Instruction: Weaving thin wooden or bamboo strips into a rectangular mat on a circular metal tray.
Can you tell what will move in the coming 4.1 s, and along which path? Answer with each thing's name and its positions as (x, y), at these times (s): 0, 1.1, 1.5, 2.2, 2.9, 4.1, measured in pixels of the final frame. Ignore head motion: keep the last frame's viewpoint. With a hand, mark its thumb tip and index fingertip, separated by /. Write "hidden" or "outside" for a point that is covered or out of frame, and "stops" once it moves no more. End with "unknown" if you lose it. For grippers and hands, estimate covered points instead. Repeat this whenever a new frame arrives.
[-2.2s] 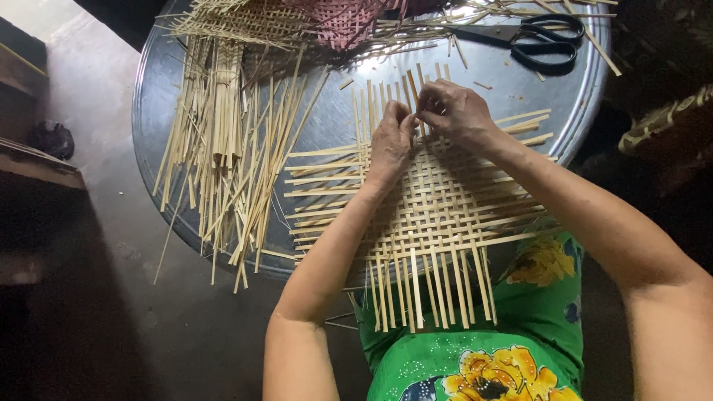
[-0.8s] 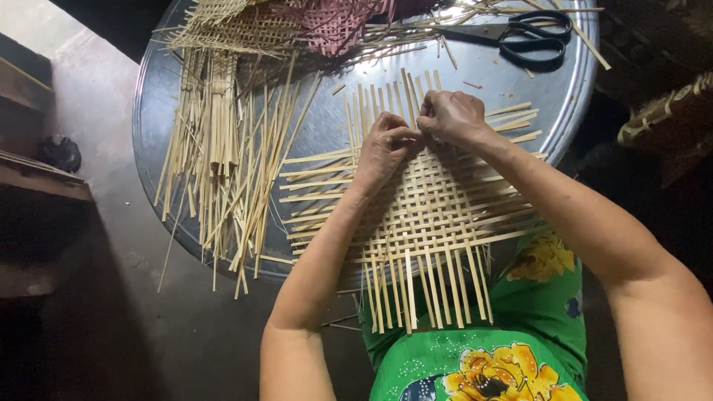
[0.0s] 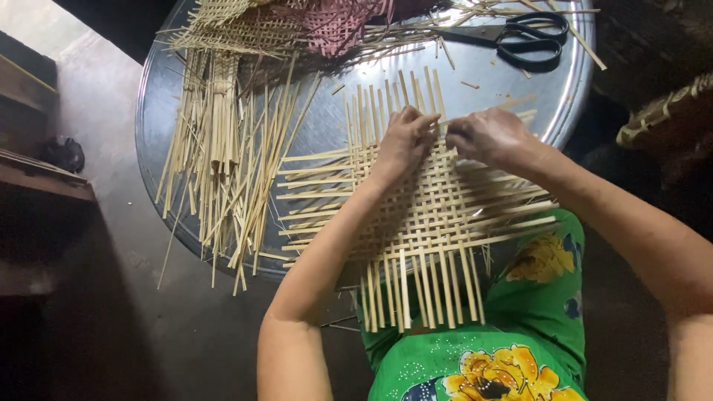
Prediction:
left hand: (434, 136)/(438, 121) (437, 116)/(429, 122) (433, 115)/(429, 122) (425, 114)/(420, 118) (398, 108)/(410, 99) (445, 105)/(448, 107)
right hand: (453, 137)/(451, 139) (423, 123)/(431, 123) (431, 124)/(438, 123) (429, 116)/(430, 110) (442, 138)/(447, 126) (452, 113)/(457, 110)

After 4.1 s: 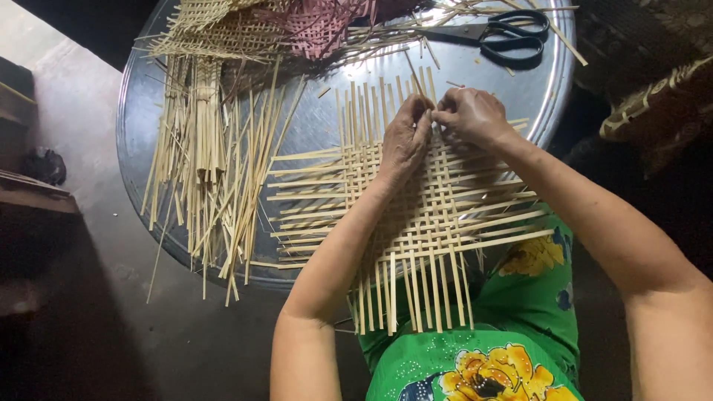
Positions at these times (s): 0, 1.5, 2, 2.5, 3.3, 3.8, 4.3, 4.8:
left hand: (429, 110)/(432, 111) (410, 150)/(422, 134) (401, 158)/(423, 129) (408, 151)/(420, 126) (371, 156)/(372, 148) (365, 153)/(365, 150) (366, 159)/(367, 149) (339, 161)/(337, 147)
right hand: (437, 116)/(441, 113) (445, 125)/(428, 123) (442, 123)/(426, 124) (430, 133)/(431, 126) (407, 167)/(413, 142) (405, 149)/(411, 134) (404, 147)/(410, 133) (400, 150)/(388, 134)

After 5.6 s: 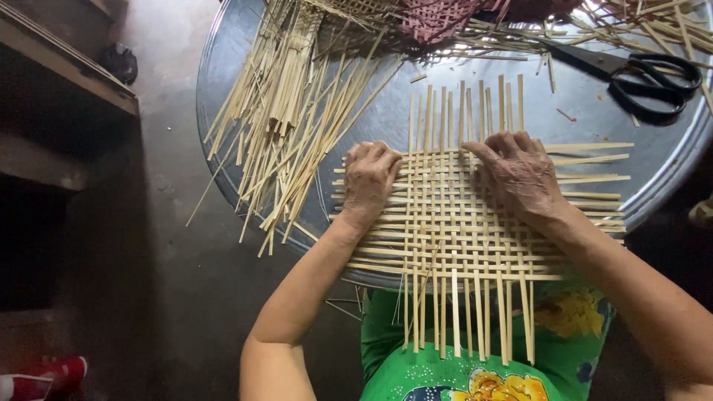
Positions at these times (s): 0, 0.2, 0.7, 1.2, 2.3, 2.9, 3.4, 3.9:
left hand: (403, 160)/(399, 160) (406, 163)/(407, 160) (415, 156)/(415, 156) (409, 144)/(426, 144) (437, 225)/(436, 198) (411, 168)/(431, 153) (422, 160)/(428, 148) (422, 168)/(423, 147)
right hand: (484, 165)/(471, 146) (484, 164)/(470, 149) (485, 163)/(472, 150) (485, 163)/(469, 148) (488, 172)/(484, 163) (474, 156)/(468, 156) (488, 178)/(474, 170) (445, 142)/(442, 143)

